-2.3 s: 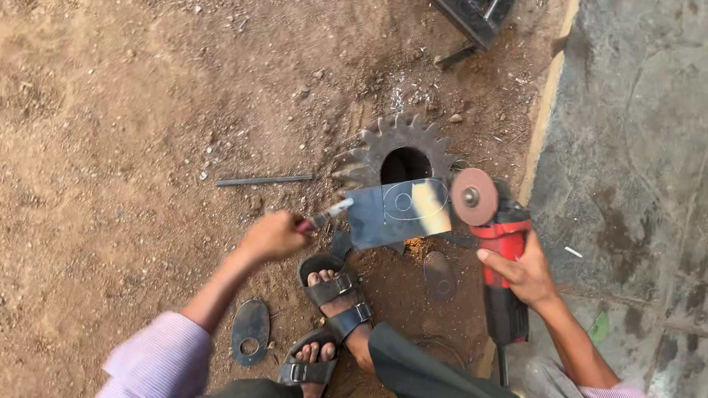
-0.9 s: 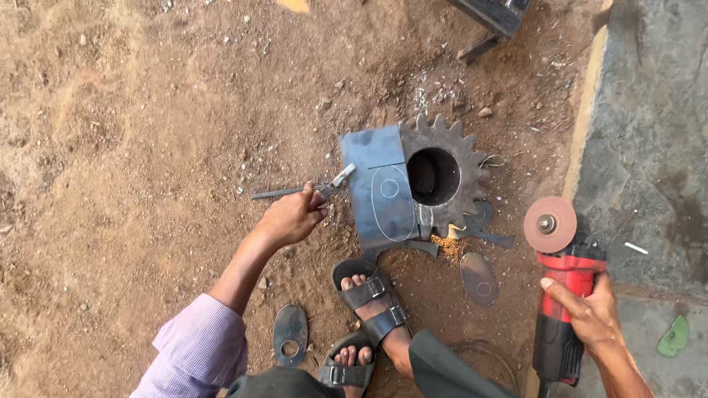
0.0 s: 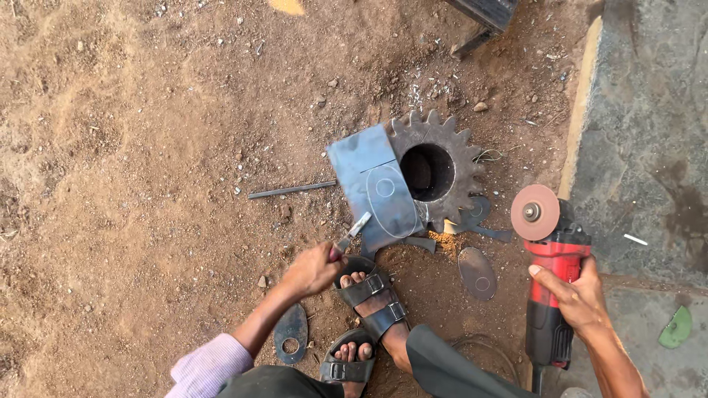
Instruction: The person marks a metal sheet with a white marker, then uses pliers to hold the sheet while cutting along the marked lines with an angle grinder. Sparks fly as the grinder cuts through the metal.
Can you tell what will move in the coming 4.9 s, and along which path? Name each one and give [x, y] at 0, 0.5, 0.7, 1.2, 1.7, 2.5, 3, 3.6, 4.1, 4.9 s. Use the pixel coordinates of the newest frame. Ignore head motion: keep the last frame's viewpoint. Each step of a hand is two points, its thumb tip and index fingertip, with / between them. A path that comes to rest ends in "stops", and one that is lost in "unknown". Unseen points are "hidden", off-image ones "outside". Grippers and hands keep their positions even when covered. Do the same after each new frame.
marked blue-gray metal sheet: [375, 187] [360, 175] [364, 178] [334, 166] [377, 205] [384, 200] [358, 205] [365, 221] [371, 226] [374, 225]
red-handled pliers: [345, 241] [354, 235] [344, 239] [331, 226] [363, 262] [345, 235] [328, 251] [336, 268] [346, 278] [350, 277]
red and black angle grinder: [551, 274] [553, 272] [549, 270] [554, 270] [550, 271] [550, 272] [543, 270] [512, 271] stops
left hand: [345, 260]/[329, 265] [349, 253]/[335, 255] [348, 258]/[334, 243] [337, 246]/[330, 256] [364, 280]/[345, 248] [352, 254]/[332, 223] [336, 267]/[324, 270] [337, 289]/[324, 290] [351, 296]/[340, 301] [352, 296]/[340, 299]
right hand: [535, 270]/[560, 249] [537, 266]/[561, 246] [534, 266]/[559, 246] [538, 265]/[560, 245] [535, 266]/[560, 250] [534, 269]/[558, 249] [524, 267]/[548, 247] [492, 276]/[514, 241] [486, 278]/[508, 239] [486, 277]/[509, 238]

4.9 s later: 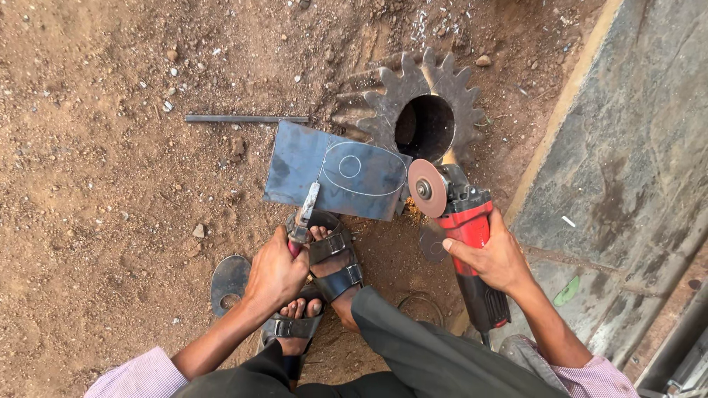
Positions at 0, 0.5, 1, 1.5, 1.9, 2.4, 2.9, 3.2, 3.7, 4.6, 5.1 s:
red and black angle grinder: [469, 239] [469, 239] [466, 236] [464, 232] [465, 231] [465, 229] [468, 227] [468, 228] [470, 229] [470, 224] [471, 221]
right hand: [447, 243]/[474, 206] [447, 244]/[474, 208] [446, 241]/[470, 206] [444, 238]/[471, 202] [444, 238]/[473, 202] [444, 236]/[472, 200] [445, 233]/[474, 196] [446, 235]/[474, 197] [447, 236]/[476, 201] [449, 232]/[477, 194] [450, 230]/[481, 193]

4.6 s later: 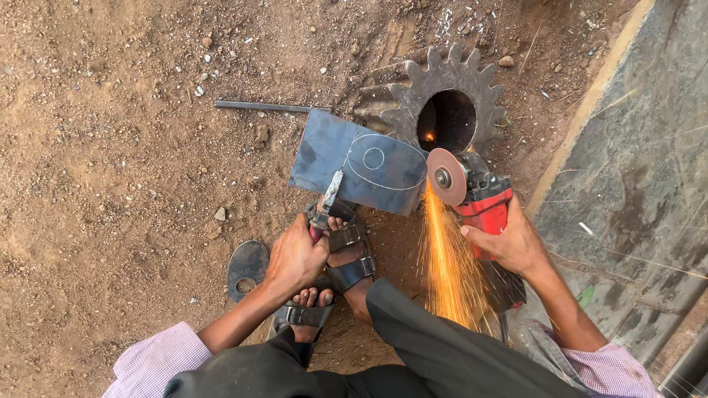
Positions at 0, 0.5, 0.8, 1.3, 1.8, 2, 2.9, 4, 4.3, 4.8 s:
red and black angle grinder: [486, 223] [487, 221] [488, 221] [489, 220] [492, 218] [492, 219] [494, 221] [497, 216] [499, 214] [501, 212]
right hand: [464, 230]/[494, 194] [465, 228]/[498, 193] [467, 228]/[496, 193] [467, 228]/[498, 191] [470, 224]/[498, 188] [469, 227]/[499, 188] [472, 228]/[502, 190] [474, 225]/[507, 184] [476, 224]/[507, 181] [477, 221]/[509, 176]

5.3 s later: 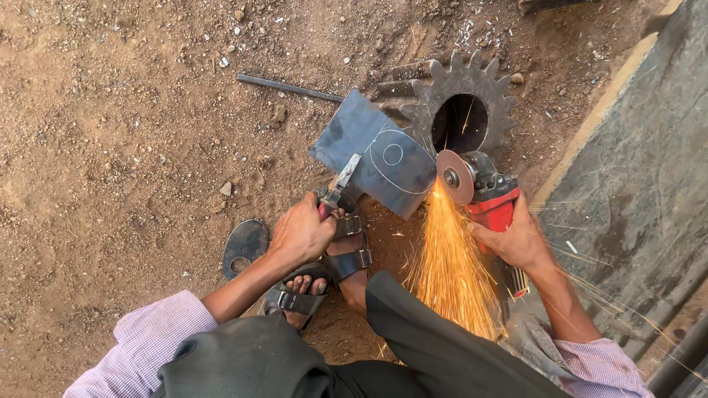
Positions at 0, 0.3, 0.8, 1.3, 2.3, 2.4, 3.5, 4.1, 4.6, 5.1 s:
marked blue-gray metal sheet: [374, 154] [374, 153] [373, 153] [374, 151] [377, 151] [377, 150] [394, 151] [364, 147] [371, 149] [381, 148]
red-handled pliers: [334, 193] [336, 191] [335, 189] [337, 187] [340, 188] [340, 187] [349, 176] [318, 181] [329, 188] [343, 187]
red and black angle grinder: [494, 221] [493, 219] [493, 216] [494, 213] [493, 207] [493, 209] [526, 254] [487, 244] [487, 239] [498, 234]
left hand: [329, 218]/[316, 217] [329, 217]/[317, 214] [329, 216]/[317, 215] [329, 213]/[317, 211] [335, 210]/[318, 209] [336, 211]/[319, 209] [345, 200]/[328, 189] [326, 201]/[311, 201] [336, 203]/[323, 200] [345, 200]/[331, 199]
right hand: [471, 228]/[503, 192] [471, 226]/[505, 190] [469, 223]/[503, 186] [471, 220]/[505, 185] [472, 214]/[505, 182] [471, 216]/[503, 182] [506, 250]/[533, 227] [469, 246]/[507, 214] [465, 241]/[505, 211] [474, 237]/[517, 206]

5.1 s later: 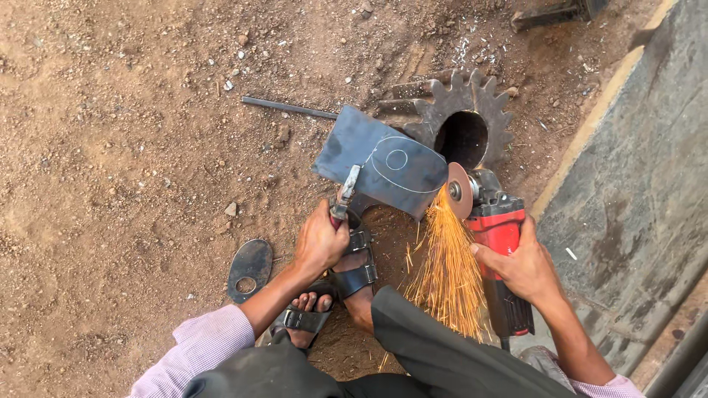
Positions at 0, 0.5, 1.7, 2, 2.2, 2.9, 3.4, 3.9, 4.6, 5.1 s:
marked blue-gray metal sheet: [379, 163] [390, 171] [397, 162] stops
red-handled pliers: [343, 201] [352, 209] [363, 203] [363, 202] [363, 201] [358, 202] [359, 203] [358, 204] [360, 202] [352, 197]
red and black angle grinder: [498, 244] [507, 254] [492, 256] [496, 254] [501, 253] [505, 248] [492, 257] [482, 260] [496, 251] [504, 256]
left hand: [346, 215]/[332, 214] [349, 228]/[336, 219] [363, 219]/[350, 218] [362, 219]/[350, 218] [361, 219]/[350, 217] [358, 221]/[347, 217] [359, 220]/[348, 218] [359, 220]/[348, 217] [359, 219]/[348, 217] [347, 218]/[335, 213]
right hand: [475, 248]/[515, 216] [489, 253]/[516, 235] [477, 254]/[497, 234] [479, 254]/[506, 233] [480, 254]/[509, 232] [487, 253]/[518, 221] [479, 255]/[492, 234] [473, 257]/[481, 235] [480, 254]/[508, 229] [485, 260]/[514, 230]

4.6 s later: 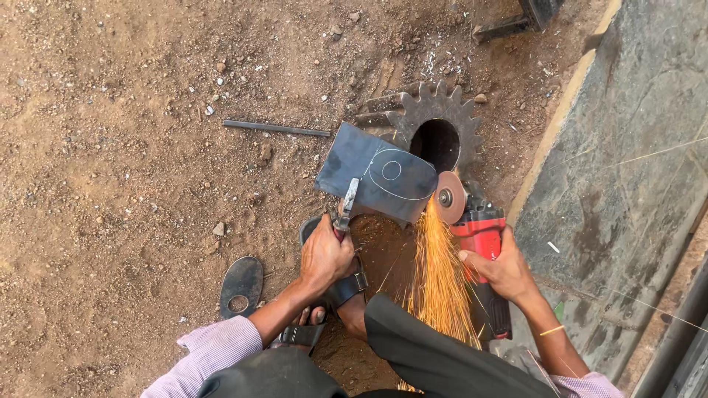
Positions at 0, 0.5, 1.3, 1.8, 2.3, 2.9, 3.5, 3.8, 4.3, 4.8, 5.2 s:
marked blue-gray metal sheet: [376, 174] [375, 174] [376, 171] [378, 170] [379, 169] [379, 168] [372, 173] [358, 177] stops
red-handled pliers: [345, 213] [337, 209] [339, 208] [341, 205] [343, 203] [344, 203] [335, 208] [319, 214] [321, 216] [325, 212] [327, 213]
red and black angle grinder: [479, 250] [487, 254] [489, 251] [491, 250] [493, 246] [493, 243] [494, 243] [491, 252] [486, 247] [487, 241] [488, 238]
left hand: [345, 230]/[334, 228] [333, 230]/[321, 226] [335, 228]/[323, 228] [336, 224]/[324, 223] [336, 221]/[325, 219] [336, 219]/[324, 218] [332, 228]/[317, 221] [318, 236]/[303, 235] [317, 237]/[303, 236] [325, 238]/[308, 232] [323, 235]/[309, 232]
right hand: [464, 254]/[489, 227] [469, 260]/[494, 228] [471, 260]/[496, 221] [472, 259]/[498, 222] [475, 256]/[498, 221] [476, 253]/[498, 217] [477, 252]/[496, 215] [475, 261]/[492, 226] [469, 257]/[487, 216] stops

